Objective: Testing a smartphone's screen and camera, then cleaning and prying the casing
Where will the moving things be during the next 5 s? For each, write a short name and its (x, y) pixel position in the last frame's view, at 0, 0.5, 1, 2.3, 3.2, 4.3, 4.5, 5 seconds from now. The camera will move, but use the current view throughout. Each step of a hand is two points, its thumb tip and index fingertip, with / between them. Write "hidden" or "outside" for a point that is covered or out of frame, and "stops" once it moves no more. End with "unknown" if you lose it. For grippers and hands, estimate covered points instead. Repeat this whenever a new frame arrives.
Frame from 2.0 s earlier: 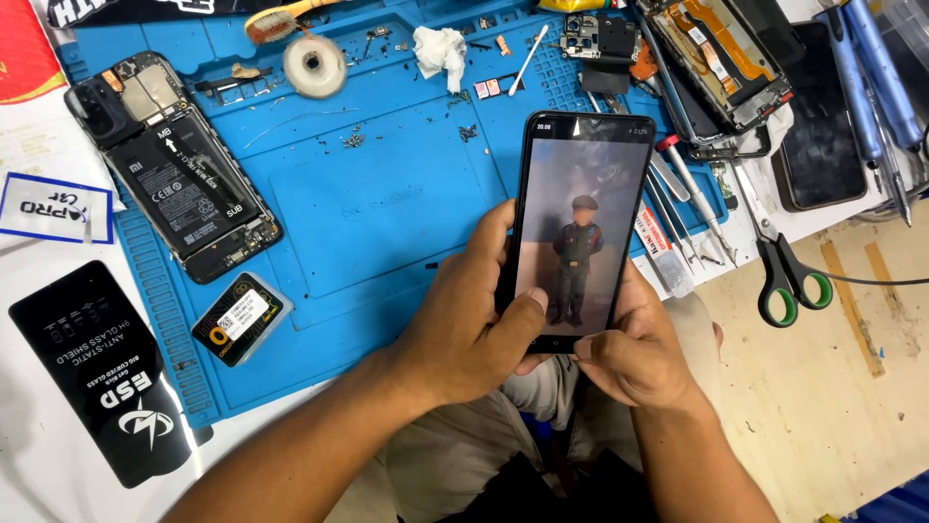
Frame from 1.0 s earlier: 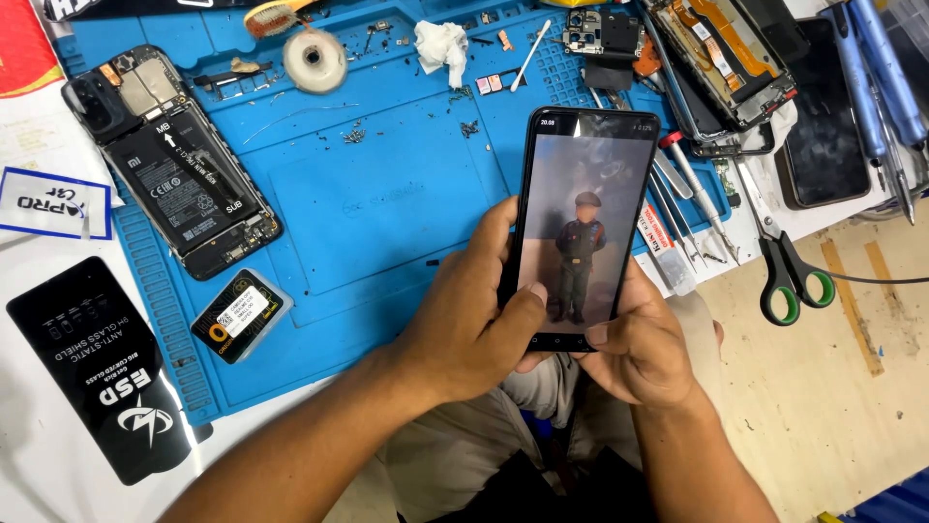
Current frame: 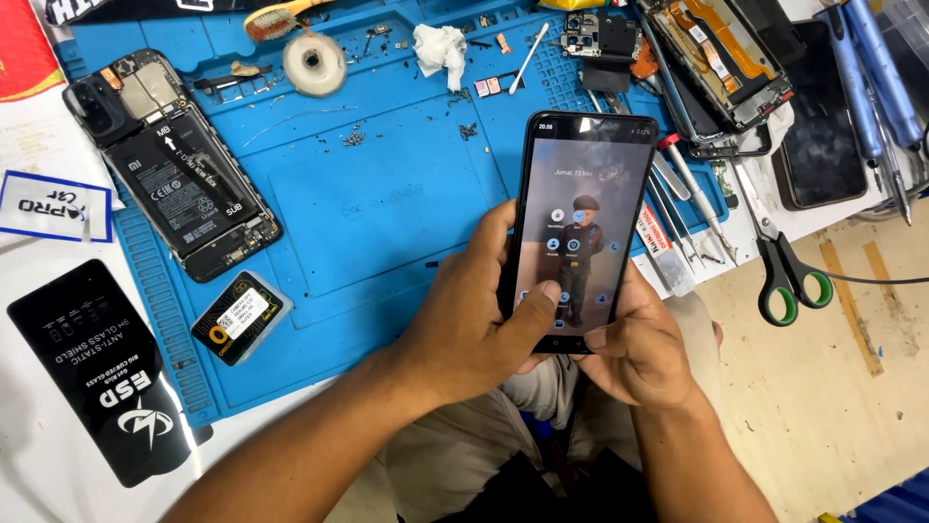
left hand: (558, 285)/(543, 215) (559, 286)/(542, 215) (550, 284)/(539, 213) (532, 267)/(549, 233) (521, 278)/(550, 232) stops
right hand: (591, 345)/(571, 226) (590, 347)/(572, 225) (587, 345)/(570, 229) (579, 346)/(574, 215) (580, 343)/(575, 218) (596, 302)/(559, 236) (592, 303)/(555, 242) (589, 308)/(553, 246)

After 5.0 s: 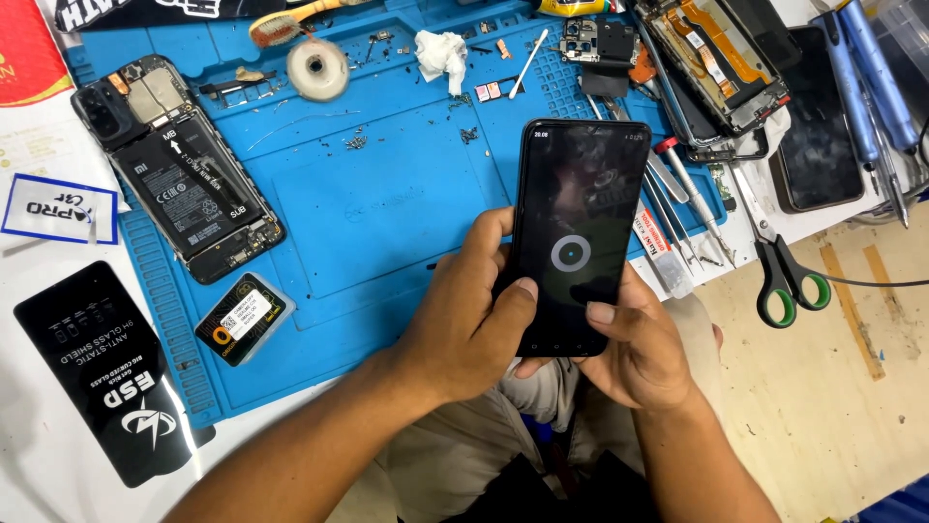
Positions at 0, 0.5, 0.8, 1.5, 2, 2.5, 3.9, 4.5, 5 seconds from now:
black smartphone with lit screen: (578, 237) (578, 238) (579, 237) (587, 243) (588, 243) (587, 242) (705, 349) (704, 344) (666, 313)
left hand: (523, 286)/(548, 232) (522, 286)/(547, 229) (524, 284)/(546, 234) (531, 291)/(537, 256) (532, 291)/(538, 259) (533, 291)/(541, 255) (574, 354)/(612, 299) (580, 351)/(613, 302) (580, 376)/(616, 276)
right hand: (589, 309)/(552, 248) (591, 310)/(555, 247) (588, 312)/(553, 243) (585, 334)/(572, 263) (585, 335)/(571, 267) (581, 332)/(567, 257) (757, 397)/(690, 340) (758, 394)/(690, 335) (761, 363)/(670, 319)

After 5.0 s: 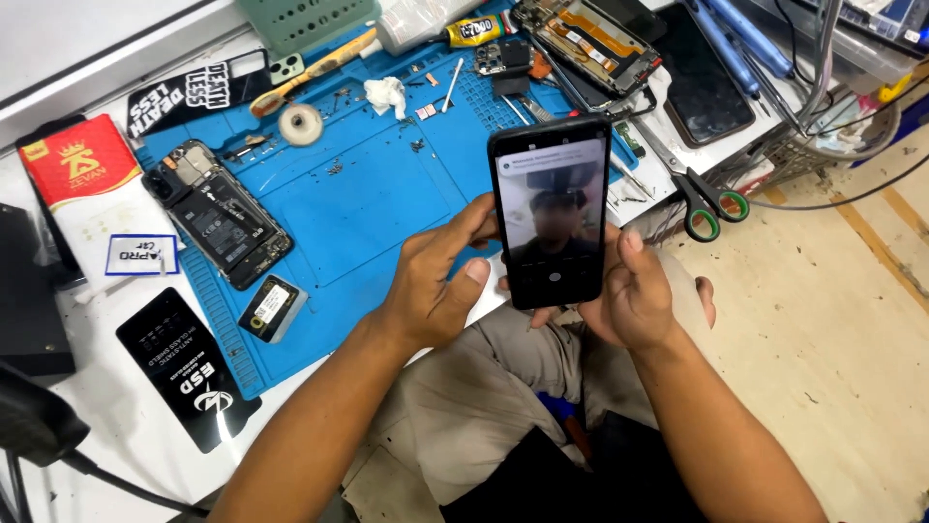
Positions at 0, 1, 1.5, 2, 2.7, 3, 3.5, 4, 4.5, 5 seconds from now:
black smartphone with lit screen: (552, 215) (351, 98) (346, 103) (343, 108) (345, 118) (346, 114) (344, 108) (345, 110) (352, 114) (340, 111)
left hand: (484, 260)/(502, 193) (322, 157)/(293, 117) (312, 152)/(285, 111) (315, 153)/(287, 114) (315, 150)/(294, 119) (315, 150)/(293, 119) (315, 155)/(292, 118) (314, 158)/(292, 121) (314, 157)/(299, 118) (264, 49)/(291, 32)
right hand: (628, 234)/(556, 219) (402, 103)/(368, 115) (403, 135)/(371, 115) (399, 138)/(370, 111) (395, 149)/(366, 117) (394, 152)/(365, 115) (394, 151)/(364, 112) (394, 152)/(366, 110) (411, 129)/(383, 121) (393, 122)/(379, 143)

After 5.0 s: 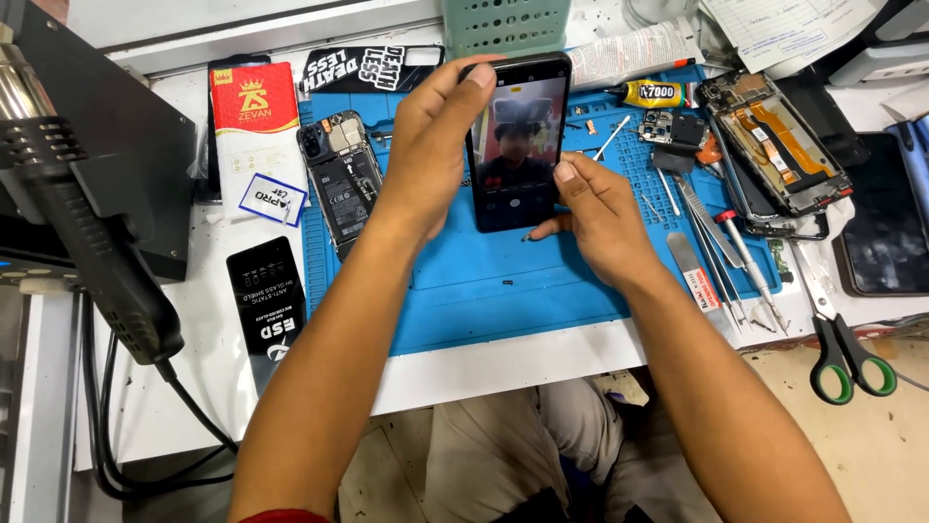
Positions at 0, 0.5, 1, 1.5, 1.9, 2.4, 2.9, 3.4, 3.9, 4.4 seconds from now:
black smartphone with lit screen: (518, 144) (523, 141) (522, 140) (520, 139) (520, 138) (521, 142) (515, 147) (515, 151) (538, 166) (544, 160)
left hand: (486, 73)/(513, 62) (493, 63)/(516, 62) (490, 62)/(519, 58) (485, 63)/(515, 55) (472, 64)/(504, 49) (476, 67)/(505, 61) (513, 79)/(502, 68) (531, 103)/(499, 68) (552, 118)/(525, 79) (551, 124)/(529, 84)
right hand: (559, 167)/(532, 179) (562, 166)/(540, 184) (561, 166)/(545, 189) (561, 164)/(555, 196) (560, 165)/(538, 180) (560, 172)/(531, 172) (558, 177)/(529, 174) (560, 178)/(530, 175) (583, 207)/(563, 228) (585, 215)/(577, 253)

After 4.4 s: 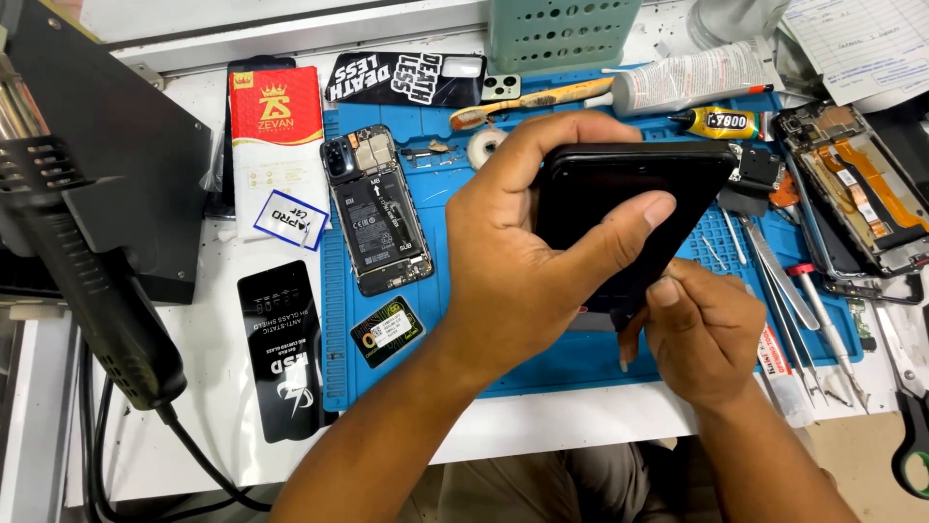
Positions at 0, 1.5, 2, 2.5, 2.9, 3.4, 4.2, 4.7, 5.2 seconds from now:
black smartphone with lit screen: (621, 225) (609, 232) (595, 238) (589, 236) (600, 213) (522, 194) (585, 251) (590, 264) (592, 269)
crumpled white tissue: hidden hidden hidden hidden hidden (611, 158) (765, 175) (698, 227) (709, 236)
left hand: (656, 203)/(623, 144) (646, 191)/(613, 134) (612, 175)/(602, 154) (566, 146)/(586, 145) (660, 204)/(566, 97) (583, 211)/(503, 109) (617, 295)/(593, 154) (623, 310)/(604, 176) (615, 304)/(620, 199)
right hand: (660, 287)/(640, 321) (652, 280)/(626, 316) (637, 284)/(620, 314) (633, 282)/(600, 288) (636, 266)/(598, 266) (667, 211)/(645, 193) (748, 189)/(750, 159) (709, 228)/(700, 205) (688, 235)/(698, 230)

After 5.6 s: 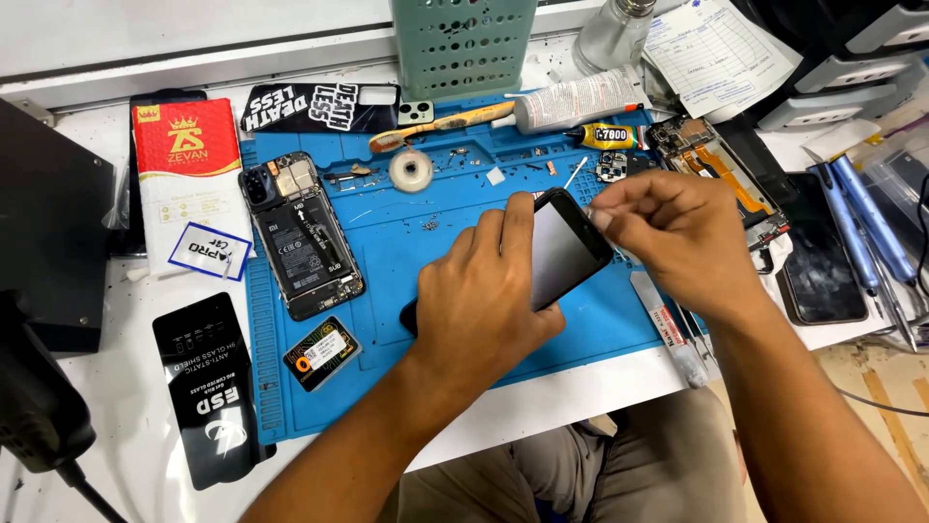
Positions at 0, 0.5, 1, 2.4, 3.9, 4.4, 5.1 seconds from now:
black smartphone with lit screen: (512, 269) (513, 267) (512, 272) (514, 279) (517, 230) (611, 304) (612, 310)
crumpled white tissue: (598, 218) (616, 226) (613, 238) (612, 248) (604, 153) stops
left hand: (537, 304)/(521, 199) (540, 301)/(527, 198) (539, 306)/(533, 201) (535, 315)/(537, 216) (584, 228)/(492, 159) (568, 284)/(558, 228) (554, 274)/(562, 238)
right hand: (596, 214)/(598, 212) (612, 222)/(605, 218) (596, 241)/(598, 237) (606, 251)/(601, 245) (588, 272)/(510, 261) (659, 334)/(546, 304) (661, 342)/(547, 315)

